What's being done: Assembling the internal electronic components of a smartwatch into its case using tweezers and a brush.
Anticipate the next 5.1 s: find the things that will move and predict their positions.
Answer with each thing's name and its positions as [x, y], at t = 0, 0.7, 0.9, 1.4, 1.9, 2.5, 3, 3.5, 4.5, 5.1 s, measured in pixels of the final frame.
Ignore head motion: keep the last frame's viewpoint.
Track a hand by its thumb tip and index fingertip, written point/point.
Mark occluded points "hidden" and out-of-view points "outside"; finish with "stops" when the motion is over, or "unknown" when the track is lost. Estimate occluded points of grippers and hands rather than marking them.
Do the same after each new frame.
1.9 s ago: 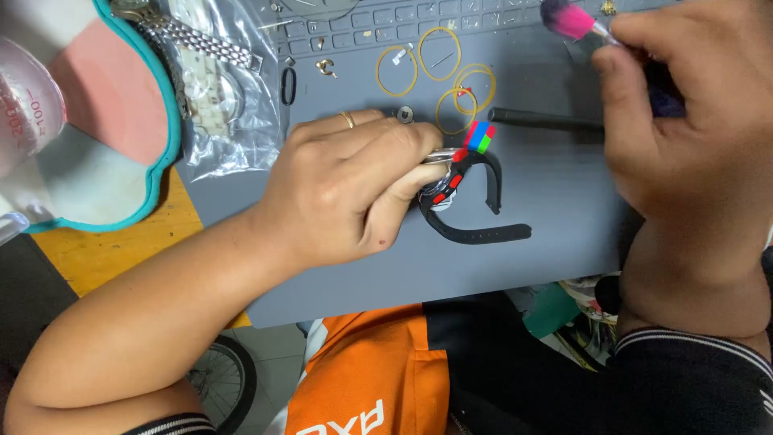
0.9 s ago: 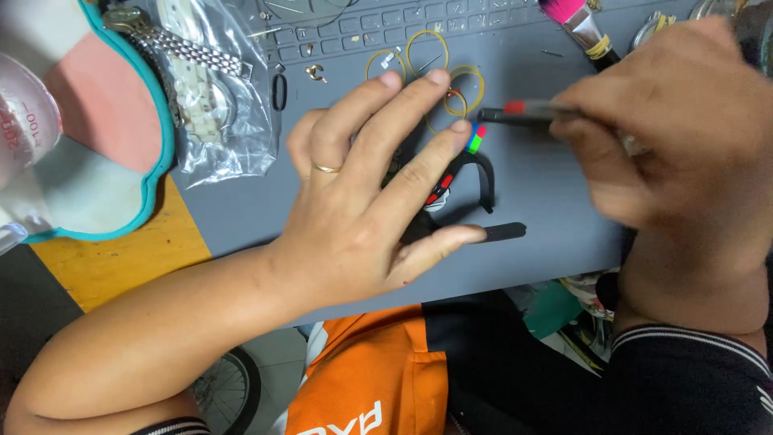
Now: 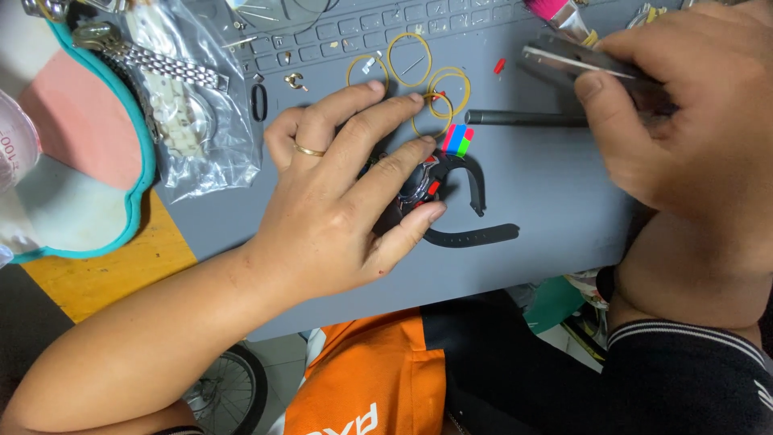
black watch case with strap: [417, 187] [421, 189] [421, 183] [425, 179] [427, 174] [414, 201] [419, 206] [397, 185] [397, 196] [395, 196]
metal tweezers: [592, 65] [599, 53] [592, 51] [577, 84] [564, 91] [565, 236] [508, 263] [510, 247] [484, 243] [477, 241]
small red watch button: [499, 65] [499, 65] [499, 65] [499, 65] [503, 66] [511, 175] [452, 207] [456, 192] [433, 191] [427, 188]
left hand: [441, 199]/[426, 146] [447, 211]/[428, 147] [449, 207]/[422, 148] [442, 190]/[410, 167] [434, 189]/[423, 153] [413, 204]/[406, 173] [422, 202]/[447, 159] [419, 204]/[439, 166] [420, 220]/[446, 159] [420, 217]/[445, 160]
right hand: [587, 82]/[600, 72] [566, 47]/[567, 37] [555, 47]/[576, 31] [554, 58]/[547, 78] [580, 58]/[538, 85] [556, 254]/[582, 274] [497, 264]/[528, 295] [499, 253]/[532, 276] [474, 250]/[489, 266] [476, 248]/[481, 264]

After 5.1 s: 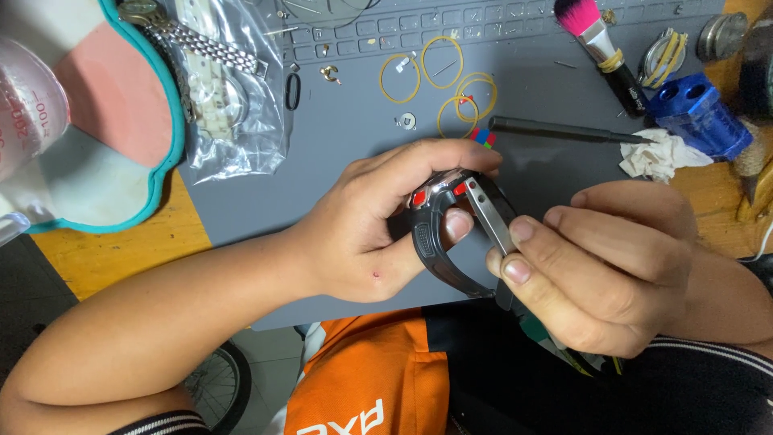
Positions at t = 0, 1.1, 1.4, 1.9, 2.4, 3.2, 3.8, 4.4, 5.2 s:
black watch case with strap: [438, 192] [439, 190] [442, 194] [444, 202] [443, 202] [440, 200] [442, 206] [459, 231] [462, 238]
metal tweezers: [508, 243] [520, 253] [584, 238] [600, 216] [550, 256] [534, 261] [565, 263] [685, 305] [577, 306]
small red watch button: [460, 188] [465, 178] [469, 183] [470, 193] [467, 196] [463, 198] [469, 202] [480, 233] [481, 244]
left hand: [464, 214]/[488, 161] [461, 205]/[493, 160] [472, 211]/[498, 165] [470, 222]/[500, 184] [458, 214]/[500, 190] [457, 219]/[502, 192] [455, 222]/[501, 201] [482, 238]/[517, 218] [464, 229]/[515, 222]
right hand: [506, 249]/[512, 265] [511, 256]/[535, 276] [552, 216]/[602, 227] [582, 215]/[593, 200] [533, 258]/[561, 266] [525, 257]/[548, 274] [548, 267]/[587, 274] [623, 243]/[633, 243] [489, 254]/[493, 236]

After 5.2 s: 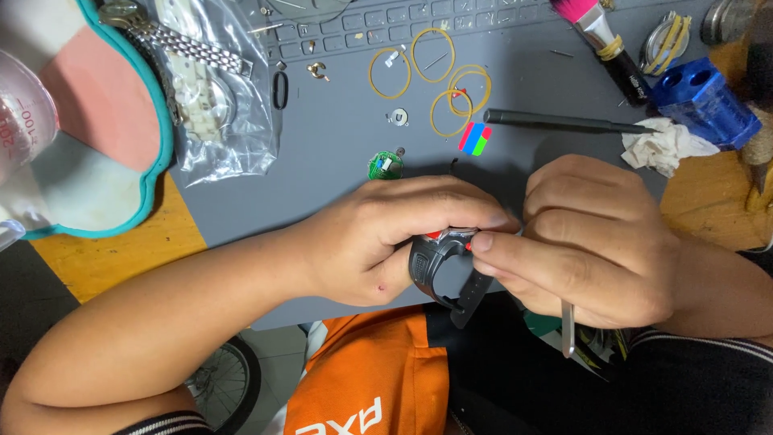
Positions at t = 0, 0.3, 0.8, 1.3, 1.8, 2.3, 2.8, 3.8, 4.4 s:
black watch case with strap: [449, 240] [447, 238] [443, 230] [442, 208] [456, 199] [464, 206] [464, 206] [454, 235] [451, 244]
metal tweezers: [568, 308] [562, 305] [560, 307] [552, 283] [582, 204] [577, 167] [577, 175] [591, 90] [539, 105]
small red watch button: [470, 245] [469, 245] [466, 236] [463, 209] hidden hidden hidden [473, 238] [472, 246]
left hand: [450, 232]/[505, 222] [449, 236]/[500, 222] [456, 237]/[501, 206] [455, 225]/[497, 184] [440, 221]/[496, 153] [438, 216]/[499, 201] [441, 219]/[493, 214] [446, 244]/[494, 218] [447, 252]/[492, 228]
right hand: [479, 256]/[482, 237] [484, 248]/[480, 235] [476, 251]/[480, 230] [459, 231]/[475, 204] [485, 186]/[475, 158] [487, 179]/[476, 156] [487, 171]/[475, 158] [538, 77]/[557, 56] [476, 103]/[498, 86]

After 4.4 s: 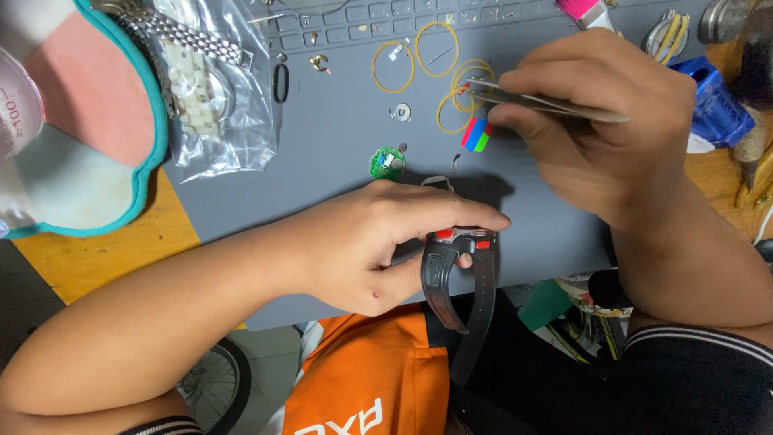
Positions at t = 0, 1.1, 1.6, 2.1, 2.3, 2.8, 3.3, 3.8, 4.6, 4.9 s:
black watch case with strap: [461, 242] [437, 224] [442, 217] [445, 216] [441, 208] [433, 215] [415, 246] [384, 211] [394, 196] [397, 201]
pink-bristled brush: [592, 16] [592, 16] [592, 16] [592, 16] [592, 16] [592, 16] [592, 16] [592, 16] [665, 24] [546, 166]
metal tweezers: [547, 103] [614, 60] [691, 33] [600, 90] [601, 97] [694, 90] [582, 182] [528, 193] [495, 190] [500, 199]
small red watch button: [483, 244] [458, 231] [460, 226] [461, 226] [457, 216] [453, 235] [443, 263] [401, 210] [423, 193] [427, 199]
small red watch button: [463, 88] [503, 102] [527, 93] [527, 93] [531, 94] [530, 130] [483, 231] [449, 192] [455, 182] [457, 190]
left hand: [458, 250]/[502, 226] [435, 222]/[484, 202] [450, 218]/[483, 193] [450, 219]/[485, 189] [434, 200]/[483, 176] [460, 212]/[474, 187] [507, 250]/[496, 208] [469, 213]/[465, 189] [466, 202]/[455, 190] [465, 208]/[447, 199]
right hand: [484, 100]/[506, 83] [558, 62]/[568, 71] [622, 20]/[630, 47] [548, 99]/[558, 80] [542, 101]/[557, 91] [630, 108]/[618, 90] [577, 201]/[548, 182] [510, 221]/[500, 175] [666, 34]/[699, 5] [555, 176]/[545, 150]

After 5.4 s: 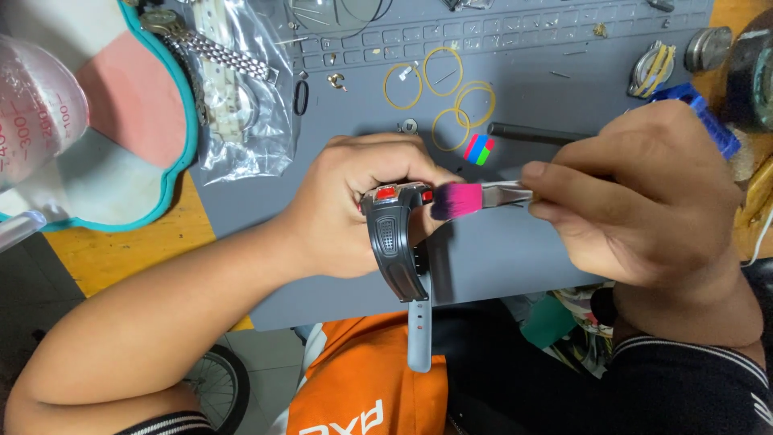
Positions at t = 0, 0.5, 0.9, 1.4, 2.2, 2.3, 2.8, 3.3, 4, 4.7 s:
black watch case with strap: [400, 196] [401, 199] [398, 212] [398, 215] [394, 216] [393, 218] [405, 251] [376, 193] [366, 178] [372, 181]
pink-bristled brush: [517, 193] [515, 197] [559, 174] [536, 186] [622, 95] [628, 69] [574, 59] stops
metal tweezers: [510, 203] [486, 194] [467, 187] [471, 182] [477, 175] [480, 176] [492, 218] [533, 112] [595, 98] [548, 133]
small red watch button: [428, 196] [428, 200] [428, 211] [428, 213] [422, 213] [422, 216] [433, 256] [403, 196] [390, 179] [397, 182]
small red watch button: [453, 193] [454, 193] [454, 192] [455, 192] [448, 190] [449, 194] [468, 232] [497, 106] [478, 103] [478, 103]
left hand: [453, 204]/[453, 200] [447, 211]/[458, 194] [459, 200]/[452, 187] [453, 197]/[440, 196] [453, 194]/[450, 183] [453, 199]/[455, 184] [464, 230]/[476, 213] [443, 172]/[442, 130] [434, 155]/[435, 124] [439, 157]/[439, 133]
right hand: [533, 197]/[530, 174] [533, 202]/[528, 176] [570, 167]/[578, 154] [544, 190]/[551, 170] [636, 115]/[634, 90] [633, 84]/[639, 60] [492, 223]/[479, 191] [534, 108]/[550, 112] [583, 99]/[581, 111] [529, 117]/[509, 123]

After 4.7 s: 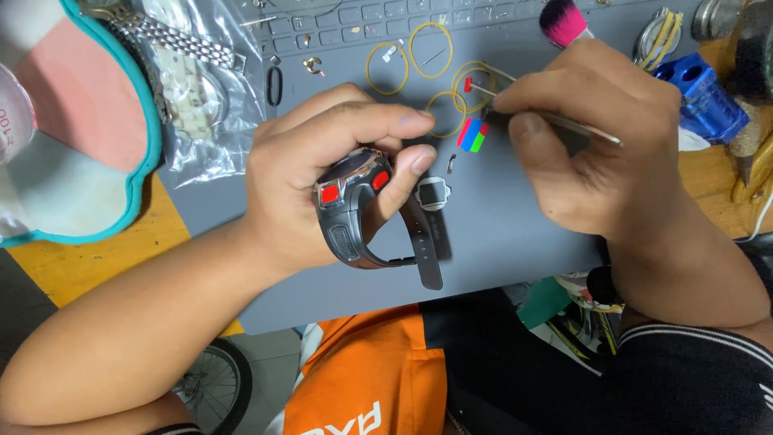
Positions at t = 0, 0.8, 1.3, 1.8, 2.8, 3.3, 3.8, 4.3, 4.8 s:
black watch case with strap: [353, 180] [355, 181] [364, 170] [415, 171] [437, 184] [433, 182] [424, 186] [421, 193] [416, 193]
metal tweezers: [546, 116] [544, 101] [560, 91] [621, 125] [565, 147] [559, 145] [553, 146] [562, 159] [565, 166]
small red watch button: [380, 180] [382, 183] [387, 174] [423, 173] [451, 182] [448, 179] [437, 179] [437, 187] [429, 187]
small red watch button: [467, 85] [467, 85] [472, 82] [512, 177] [481, 206] [472, 204] [463, 198] [462, 210] [453, 209]
left hand: [427, 149]/[426, 123] [428, 146]/[424, 126] [440, 175]/[422, 127] [448, 194]/[434, 158] [450, 215]/[477, 194] [449, 213]/[477, 190] [451, 225]/[462, 196] [454, 229]/[457, 210] [457, 226]/[453, 210]
right hand: [525, 98]/[503, 106] [511, 85]/[522, 95] [533, 76]/[536, 75] [630, 124]/[620, 100] [581, 143]/[559, 131] [571, 143]/[557, 129] [566, 140]/[544, 131] [566, 155]/[553, 140] [578, 165]/[560, 144]

